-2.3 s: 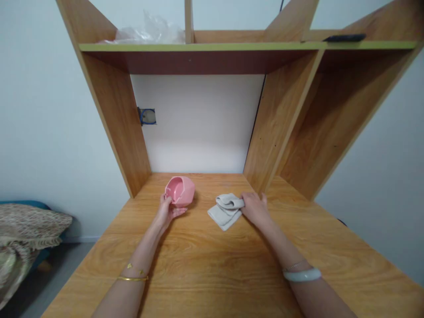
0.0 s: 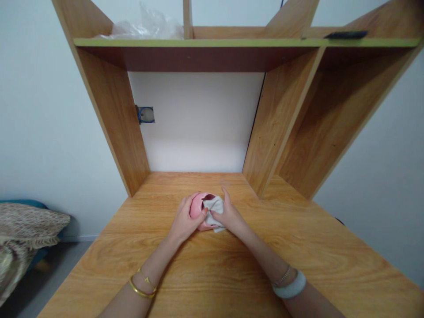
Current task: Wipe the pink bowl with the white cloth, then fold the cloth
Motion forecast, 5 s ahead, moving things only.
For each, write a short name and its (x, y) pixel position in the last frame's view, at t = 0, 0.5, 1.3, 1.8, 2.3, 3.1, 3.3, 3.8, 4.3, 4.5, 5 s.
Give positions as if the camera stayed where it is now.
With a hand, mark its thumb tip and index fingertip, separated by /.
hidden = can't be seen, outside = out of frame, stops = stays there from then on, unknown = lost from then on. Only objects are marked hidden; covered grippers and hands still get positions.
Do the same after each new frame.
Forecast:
pink faceted bowl: (200, 208) (207, 213) (214, 197) (216, 204) (209, 213) (211, 201) (212, 203) (208, 213) (212, 196) (208, 197) (209, 209)
white cloth: (213, 213) (220, 211) (224, 211) (226, 218) (223, 219) (224, 220) (225, 221) (223, 219) (221, 218) (219, 220) (224, 223)
left hand: (205, 210)/(200, 193) (207, 221)/(208, 196) (217, 222)/(198, 191) (216, 222)/(205, 194) (211, 227)/(203, 196) (214, 221)/(200, 195) (213, 223)/(201, 193) (210, 226)/(201, 192) (217, 221)/(195, 191) (214, 219)/(195, 191) (211, 225)/(200, 192)
right hand: (213, 212)/(221, 188) (217, 203)/(227, 180) (223, 199)/(227, 187) (222, 201)/(231, 184) (221, 209)/(221, 185) (215, 203)/(226, 185) (219, 203)/(230, 184) (222, 208)/(225, 183) (220, 201)/(225, 184) (217, 202)/(224, 185) (218, 204)/(228, 185)

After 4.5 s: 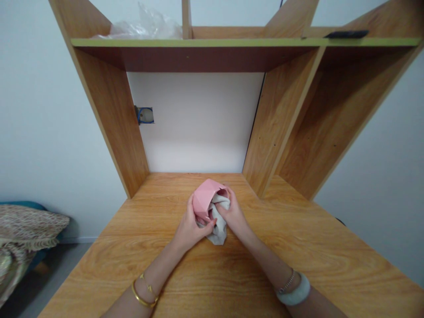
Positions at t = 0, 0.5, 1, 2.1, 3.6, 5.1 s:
pink faceted bowl: (208, 199) (209, 210) (207, 215) (210, 206) (208, 211) (207, 214)
white cloth: (219, 222) (224, 225) (223, 224) (222, 227) (227, 225) (227, 229)
left hand: (214, 221)/(195, 192) (210, 226)/(200, 193) (208, 229)/(201, 196) (212, 223)/(200, 196) (208, 228)/(200, 198) (207, 226)/(199, 198)

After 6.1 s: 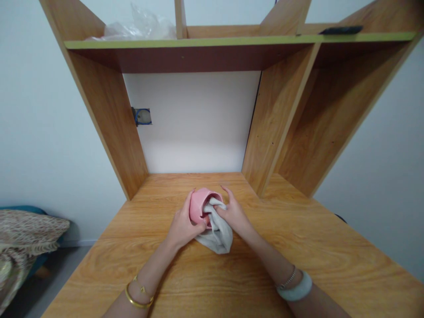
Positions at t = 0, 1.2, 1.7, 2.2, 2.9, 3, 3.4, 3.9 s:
pink faceted bowl: (203, 206) (192, 201) (198, 201) (205, 206) (235, 192) (241, 192) (244, 194) (245, 195)
white cloth: (218, 231) (215, 226) (205, 235) stops
left hand: (204, 219)/(193, 191) (182, 197)/(186, 203) (188, 199)/(189, 197) (202, 208)/(191, 192) (191, 206)/(193, 199) (191, 208)/(194, 202) (191, 210)/(196, 207) (192, 212)/(196, 208)
right hand: (216, 207)/(221, 188) (225, 199)/(226, 196) (218, 200)/(213, 198) (217, 204)/(212, 195) (248, 193)/(246, 182) (252, 192)/(251, 181) (257, 193)/(253, 184) (257, 192)/(254, 185)

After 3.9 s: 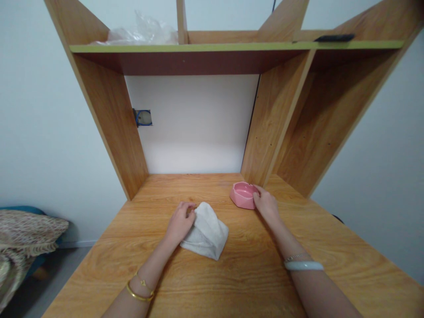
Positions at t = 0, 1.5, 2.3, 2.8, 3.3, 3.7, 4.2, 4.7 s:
white cloth: (205, 231) (217, 229) (209, 225) (213, 222) (222, 227) (222, 228) (220, 222) (226, 219)
left hand: (192, 212)/(196, 208) (192, 221)/(195, 216) (190, 214)/(195, 215) (205, 231)/(218, 219) (204, 231)/(214, 231) (206, 235)/(220, 230) (184, 209)/(185, 205) (191, 218)/(193, 221)
right hand: (256, 192)/(253, 186) (239, 216)/(234, 211) (232, 216)/(229, 217) (230, 215)/(230, 214) (235, 216)/(236, 214) (235, 213)/(236, 213) unknown

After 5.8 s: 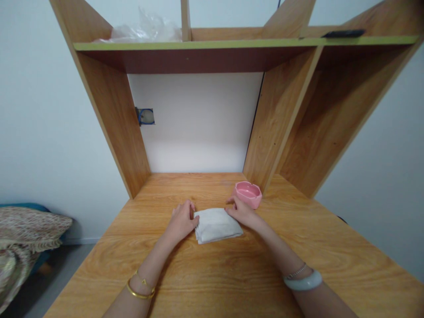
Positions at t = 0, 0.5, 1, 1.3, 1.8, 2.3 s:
white cloth: (218, 225) (226, 226) (245, 222) (257, 220) (262, 219) (262, 219)
left hand: (196, 218)/(195, 213) (195, 219)/(196, 217) (193, 218)/(195, 219) (195, 218)/(197, 218) (205, 222)/(207, 211) (209, 226)/(209, 214)
right hand: (227, 208)/(225, 203) (243, 221)/(239, 213) unknown

